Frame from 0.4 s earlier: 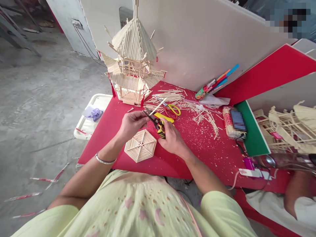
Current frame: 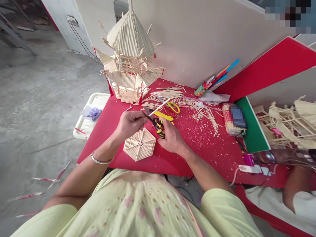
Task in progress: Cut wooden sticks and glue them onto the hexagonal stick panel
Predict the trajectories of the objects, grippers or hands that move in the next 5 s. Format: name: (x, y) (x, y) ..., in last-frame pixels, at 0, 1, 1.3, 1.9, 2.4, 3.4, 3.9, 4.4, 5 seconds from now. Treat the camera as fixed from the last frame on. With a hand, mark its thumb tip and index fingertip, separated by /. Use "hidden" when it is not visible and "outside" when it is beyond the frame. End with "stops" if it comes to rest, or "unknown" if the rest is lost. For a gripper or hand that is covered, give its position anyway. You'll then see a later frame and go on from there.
black and yellow snips: (157, 124) (165, 117) (171, 109) (168, 125) (169, 124) (167, 121) (167, 121) (172, 127) (195, 128)
thin wooden stick: (158, 109) (146, 110) (146, 108) (154, 112) (159, 110) (157, 111) (157, 112) (157, 111) (148, 113)
left hand: (148, 119)/(147, 124) (148, 104)/(145, 118) (150, 115)/(150, 116) (157, 116)/(156, 120) (159, 113)/(157, 120) (157, 114)/(156, 119) (157, 113)/(158, 117) (160, 113)/(158, 116) (154, 109)/(151, 111)
right hand: (158, 136)/(158, 119) (169, 121)/(167, 106) (176, 120)/(177, 101) (171, 137)/(164, 126) (170, 137)/(167, 120) (167, 133)/(165, 116) (166, 134)/(164, 117) (173, 142)/(161, 132) (192, 133)/(199, 127)

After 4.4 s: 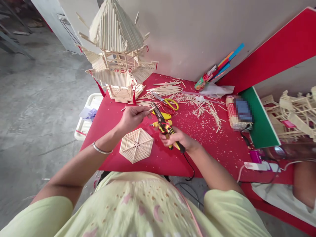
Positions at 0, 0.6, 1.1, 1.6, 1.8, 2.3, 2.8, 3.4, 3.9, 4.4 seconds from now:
black and yellow snips: (165, 128) (194, 126) (199, 123) (210, 119) stops
red and yellow scissors: (167, 103) (167, 103) (163, 100) (171, 107) (174, 105) (174, 104) (173, 104) (173, 105) (181, 100) (172, 103)
thin wooden stick: (150, 111) (141, 113) (141, 114) (156, 99) (160, 97) (163, 96) (161, 95) (162, 95) (166, 97) hidden
left hand: (152, 113)/(152, 116) (146, 109)/(145, 111) (145, 108)/(145, 110) (159, 101)/(157, 102) (162, 99)/(163, 99) (163, 98)/(164, 98) (161, 98)/(163, 98) (164, 98)/(164, 100) (167, 91)/(162, 93) unknown
right hand: (169, 144)/(156, 133) (192, 131)/(199, 123) (169, 108)/(168, 96) (168, 114)/(171, 103) (169, 112)/(172, 101) (170, 109)/(173, 103) (169, 109)/(171, 102) (169, 110)/(172, 105) (172, 101)/(172, 100) (165, 108)/(167, 101)

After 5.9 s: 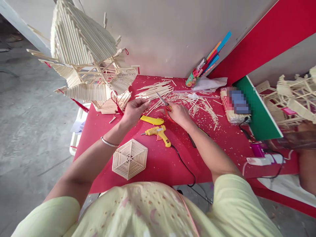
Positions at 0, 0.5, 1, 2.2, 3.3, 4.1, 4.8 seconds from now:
yellow hot glue gun: (159, 133) (159, 133) (159, 133) (159, 133) (130, 132) (128, 133) (136, 127)
thin wooden stick: (149, 101) (123, 131) (120, 143) (121, 146) (110, 138) (113, 139) (115, 143)
left hand: (152, 104)/(148, 105) (118, 130)/(118, 129) (115, 145)/(115, 147) (115, 147)/(114, 149) (109, 144)/(107, 147) (109, 145)/(109, 149) (110, 146)/(110, 150)
right hand: (163, 110)/(166, 104) (129, 135)/(127, 131) (123, 139)/(122, 136) (133, 154)/(127, 149) (130, 137)/(132, 129) (132, 135)/(131, 130) (140, 131)/(139, 127)

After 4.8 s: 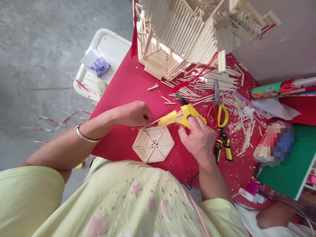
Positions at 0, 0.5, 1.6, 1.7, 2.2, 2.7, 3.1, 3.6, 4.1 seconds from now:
yellow hot glue gun: (181, 117) (188, 118) (190, 119) (190, 119) (188, 120) (193, 127) (192, 130) stops
left hand: (143, 124)/(142, 129) (145, 125)/(144, 129) (148, 125)/(146, 128) (148, 126)/(146, 128) (151, 126)/(150, 128) (153, 126)/(153, 129) (152, 126)/(152, 129) (152, 126)/(150, 130) (156, 126)/(155, 129)
right hand: (185, 125)/(186, 120) (193, 126)/(195, 122) (194, 128)/(198, 123) (194, 128)/(198, 123) (193, 128)/(196, 124) (187, 135)/(198, 130) (163, 146)/(165, 138) (160, 147)/(160, 138) (160, 147)/(161, 138)

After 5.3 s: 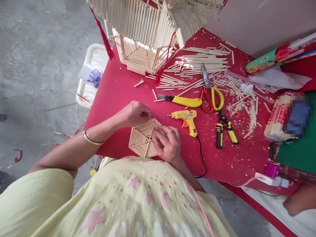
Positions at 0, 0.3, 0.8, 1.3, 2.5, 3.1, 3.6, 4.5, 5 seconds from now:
right hand: (155, 139)/(153, 130) (155, 138)/(153, 130) (155, 138)/(153, 130) (155, 139)/(154, 130) (155, 140)/(153, 132) (154, 140)/(153, 132) (165, 142)/(165, 132) (188, 149)/(183, 144) (186, 151)/(181, 145)

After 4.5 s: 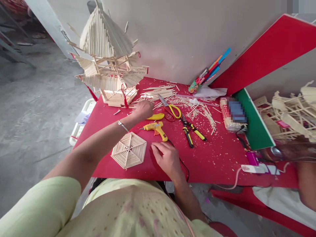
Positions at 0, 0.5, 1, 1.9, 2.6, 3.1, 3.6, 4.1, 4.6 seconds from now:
thin wooden stick: hidden (144, 103) (118, 151) (117, 135) (120, 138) (121, 135) (120, 133) (123, 133) (124, 134)
left hand: (152, 111)/(151, 110) (140, 111)/(140, 110) unknown
right hand: (155, 146)/(152, 144) (156, 149)/(152, 147) (129, 145)/(127, 145) (146, 144)/(145, 141) (143, 151)/(143, 144) (145, 145)/(142, 139) (163, 135)/(161, 125) (145, 141)/(143, 133) (143, 140)/(141, 133)

